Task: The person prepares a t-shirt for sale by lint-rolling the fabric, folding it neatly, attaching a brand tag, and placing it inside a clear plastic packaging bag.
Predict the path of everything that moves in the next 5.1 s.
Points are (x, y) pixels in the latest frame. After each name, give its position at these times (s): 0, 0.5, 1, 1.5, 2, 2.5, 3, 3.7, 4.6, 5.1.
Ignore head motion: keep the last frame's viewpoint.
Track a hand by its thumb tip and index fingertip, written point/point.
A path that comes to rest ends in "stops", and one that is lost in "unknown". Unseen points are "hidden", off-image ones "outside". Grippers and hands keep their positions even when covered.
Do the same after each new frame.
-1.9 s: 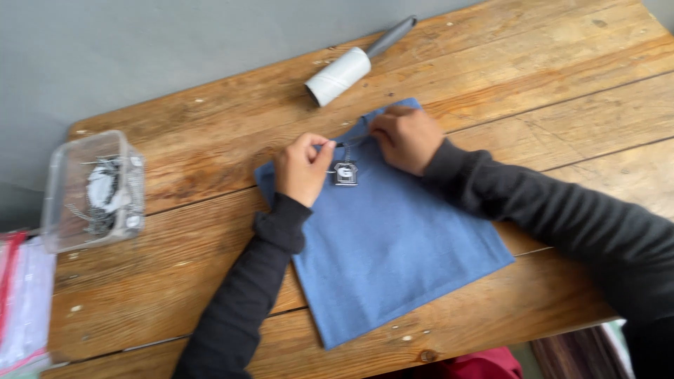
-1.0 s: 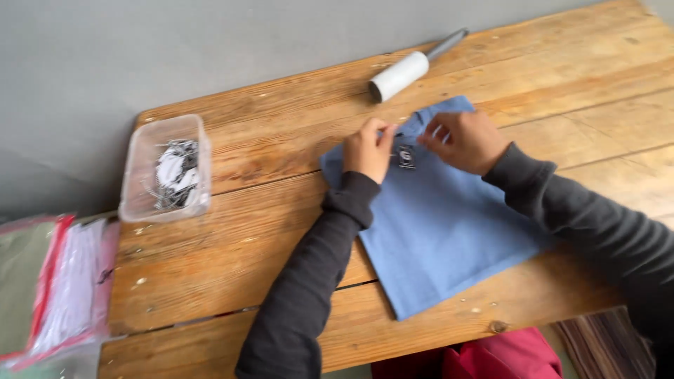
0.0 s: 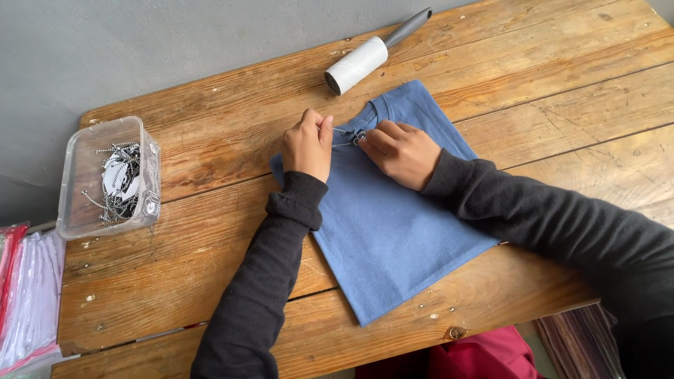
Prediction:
left hand: (328, 120)/(322, 133) (336, 118)/(329, 130) (325, 119)/(332, 120) (336, 155)/(343, 155) (332, 136)/(329, 130) (335, 135)/(333, 128) (333, 136)/(333, 131) (337, 134)/(336, 130) (341, 129)/(332, 124) (344, 134)/(337, 130)
right hand: (364, 142)/(364, 142) (362, 139)/(358, 127) (343, 147)/(342, 135) (346, 139)/(345, 134) (346, 132)/(344, 128) (345, 135)/(340, 123) (347, 136)/(344, 133) (348, 131)/(342, 129) (344, 128)/(343, 122) (343, 139)/(344, 119)

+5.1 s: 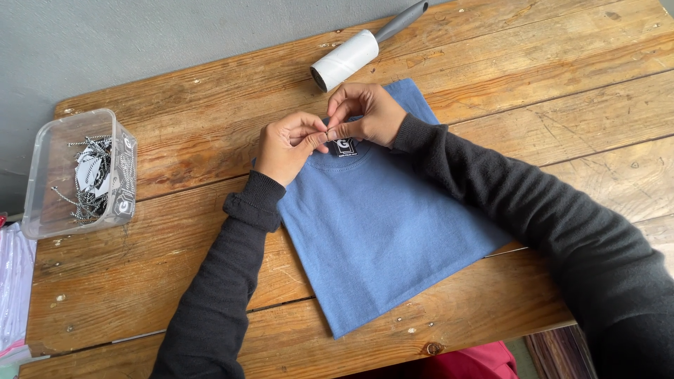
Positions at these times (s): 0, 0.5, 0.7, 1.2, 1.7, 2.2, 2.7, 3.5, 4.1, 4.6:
black brand tag with chain: (344, 146) (341, 143) (347, 146) (345, 150) (349, 148) (345, 143) (358, 144) stops
left hand: (328, 134)/(320, 129) (319, 128)/(320, 126) (323, 131)/(324, 130) (324, 132)/(326, 130) (324, 133)/(324, 133) (321, 146)/(317, 147) (269, 208)/(263, 207) outside outside outside
right hand: (326, 139)/(328, 118) (327, 127)/(326, 108) (329, 134)/(325, 110) (337, 134)/(324, 116) (335, 135)/(326, 109) (338, 123)/(331, 109) outside outside outside outside

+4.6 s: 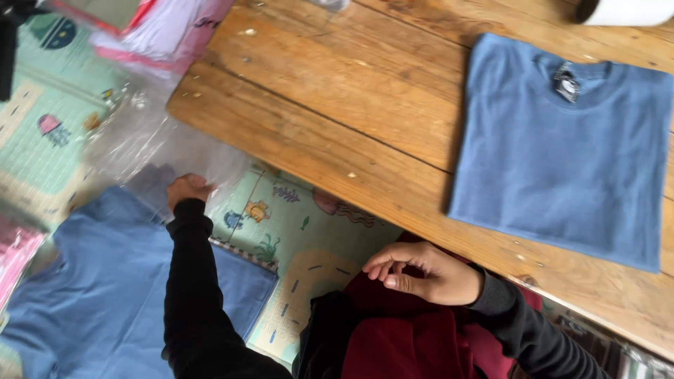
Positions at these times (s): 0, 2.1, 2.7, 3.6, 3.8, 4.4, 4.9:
folded blue t-shirt: (563, 156) (563, 156) (563, 156) outside outside outside outside
clear plastic packaging bag: (163, 153) hidden (580, 174) (498, 139) (530, 112) (542, 74) (581, 72)
left hand: (208, 187)/(201, 184) (154, 170)/(145, 160) (545, 261)/(588, 202) (430, 86)/(563, 83) (530, 31)/(603, 12) (591, 205)/(628, 132) (614, 207)/(625, 191)

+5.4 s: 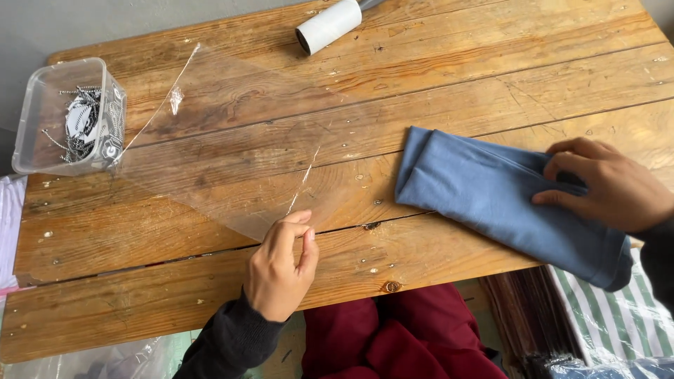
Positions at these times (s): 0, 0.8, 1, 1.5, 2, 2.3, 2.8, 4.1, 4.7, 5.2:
folded blue t-shirt: (511, 202) (523, 230) (485, 247) (454, 263) (448, 226) (444, 233) (382, 236) (374, 195) (369, 166) (363, 181)
clear plastic packaging bag: (247, 142) (245, 147) (250, 146) (231, 160) (228, 179) (214, 161) (282, 170) (372, 201) (349, 170) (307, 165)
left hand: (306, 233)/(302, 230) (291, 239)/(281, 211) (304, 244)/(296, 208) (276, 225)/(253, 204) (330, 248)/(325, 241) (322, 256)/(322, 253) (373, 309)/(377, 320) (398, 316)/(404, 321) (440, 315)/(437, 292) (325, 228)/(303, 204)
right hand: (540, 204)/(553, 182) (555, 224)/(525, 173) (527, 241)/(490, 197) (481, 250)/(440, 232) (465, 208)/(430, 169) (449, 213)/(408, 173) (413, 239)/(394, 173) (399, 207)/(393, 171) (389, 158)/(370, 124) (390, 203)/(385, 165)

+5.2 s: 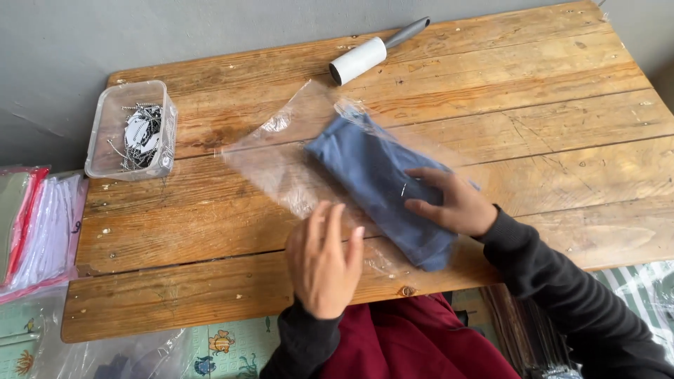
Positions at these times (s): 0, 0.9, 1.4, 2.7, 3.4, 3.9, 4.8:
folded blue t-shirt: (384, 189) (367, 151) (356, 161) (316, 145) (315, 146) (308, 144) (325, 159)
clear plastic packaging bag: (342, 174) (343, 164) (345, 167) (330, 156) (326, 158) (323, 152) (340, 167)
left hand: (359, 228)/(340, 206) (350, 247)/(316, 216) (335, 250)/(302, 220) (355, 259)/(334, 225) (356, 258)/(332, 223) (363, 256)/(341, 219) (390, 292)/(396, 271)
right hand: (412, 209)/(409, 176) (338, 164)/(332, 138) (314, 211)/(282, 187) (272, 188)/(233, 169) (261, 190)/(226, 176) (287, 159)/(265, 130) (325, 212)/(306, 166)

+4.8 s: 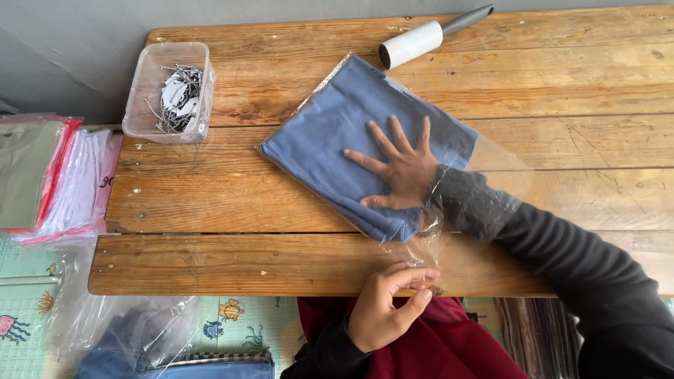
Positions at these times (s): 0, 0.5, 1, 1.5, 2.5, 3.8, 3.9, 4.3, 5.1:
folded blue t-shirt: (369, 145) (360, 139) (363, 148) (367, 150) (373, 147) (392, 175) (392, 170) (558, 93) (464, 31)
black brand tag with chain: hidden (401, 163) (410, 167) (414, 167) (420, 168) (435, 181) (432, 184) hidden hidden
clear plastic packaging bag: (384, 156) (378, 154) (376, 159) (380, 162) (385, 163) (406, 187) (406, 180) (590, 88) (471, 24)
left hand: (431, 296)/(439, 274) (427, 295)/(436, 265) (429, 313)/(438, 265) (435, 326)/(449, 273) (400, 260)/(403, 223) (454, 144)/(486, 112) (457, 143)/(479, 124) (547, 35)/(579, 8) (356, 51)/(348, 14)
right hand: (362, 201)/(346, 151) (348, 211)/(317, 190) (374, 249)/(337, 200) (397, 246)/(348, 195) (426, 190)/(406, 141) (542, 273)/(535, 231) (557, 289)/(560, 249) (594, 250)/outside (607, 53)/(604, 26)

